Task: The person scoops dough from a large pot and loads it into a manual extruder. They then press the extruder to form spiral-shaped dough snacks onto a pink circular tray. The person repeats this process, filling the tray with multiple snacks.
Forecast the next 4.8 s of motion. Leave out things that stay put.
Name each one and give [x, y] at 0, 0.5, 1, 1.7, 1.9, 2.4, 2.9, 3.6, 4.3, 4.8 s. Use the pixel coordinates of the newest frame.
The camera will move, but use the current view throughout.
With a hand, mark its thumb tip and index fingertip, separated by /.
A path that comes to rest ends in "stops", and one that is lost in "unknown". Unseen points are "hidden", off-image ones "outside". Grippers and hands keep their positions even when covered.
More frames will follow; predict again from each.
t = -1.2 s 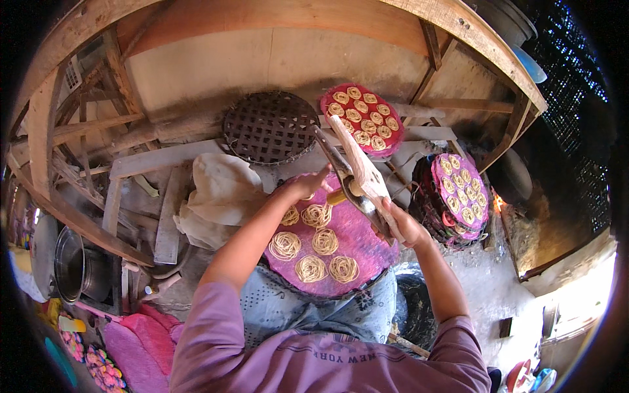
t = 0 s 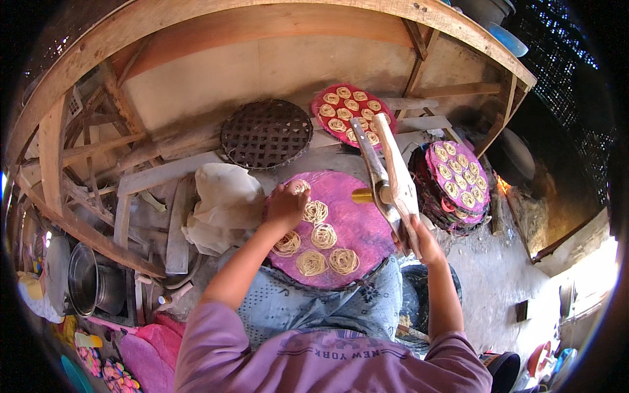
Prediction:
wooden dough press with brass nozzle: [390, 192] [449, 215] [453, 221] [415, 233] [374, 245] [330, 231] [328, 228] [336, 227] [344, 224] [354, 223]
pink circular tray: [332, 229] [328, 229] [315, 229] [329, 225] [328, 230] stops
left hand: [305, 194]/[302, 193] [297, 288]/[300, 284] [292, 285]/[280, 273] [262, 217]/[259, 206] [268, 176]/[281, 159] [255, 172]/[277, 178] [248, 169]/[265, 178] [259, 166]/[296, 170] [312, 220]/[312, 225] [304, 257]/[301, 235]
right hand: [416, 216]/[396, 230] [472, 245]/[429, 236] [477, 254]/[432, 243] [446, 264]/[405, 256] [413, 271]/[382, 283] [361, 228]/[359, 256] [357, 229]/[366, 258] [368, 236]/[369, 254] [374, 236]/[367, 250] [384, 240]/[377, 256]

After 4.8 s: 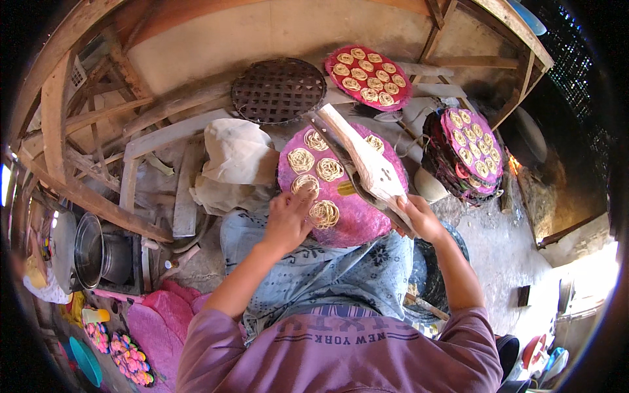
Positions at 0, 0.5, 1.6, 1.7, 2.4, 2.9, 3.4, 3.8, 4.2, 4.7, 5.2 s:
wooden dough press with brass nozzle: [370, 177] [378, 196] [389, 202] [390, 201] [398, 198] [407, 187] [364, 168] [367, 163] [364, 172] [379, 161] [373, 156]
left hand: [316, 212]/[313, 189] [296, 119]/[328, 131] [319, 131]/[339, 145] [321, 130]/[345, 142] [367, 195]/[361, 199] [352, 182]/[357, 166] [292, 114]/[311, 124] [292, 112]/[309, 124] [288, 120]/[306, 131] [322, 112]/[349, 121] [349, 156]/[347, 158]
right hand: [400, 196]/[392, 214] [416, 200]/[403, 233] [418, 212]/[416, 239] [419, 212]/[415, 238] [429, 216]/[415, 232] [435, 206]/[421, 227] [390, 167]/[395, 200] [394, 160]/[400, 193] [392, 172]/[397, 204] [405, 170]/[402, 191] [397, 166]/[395, 187]

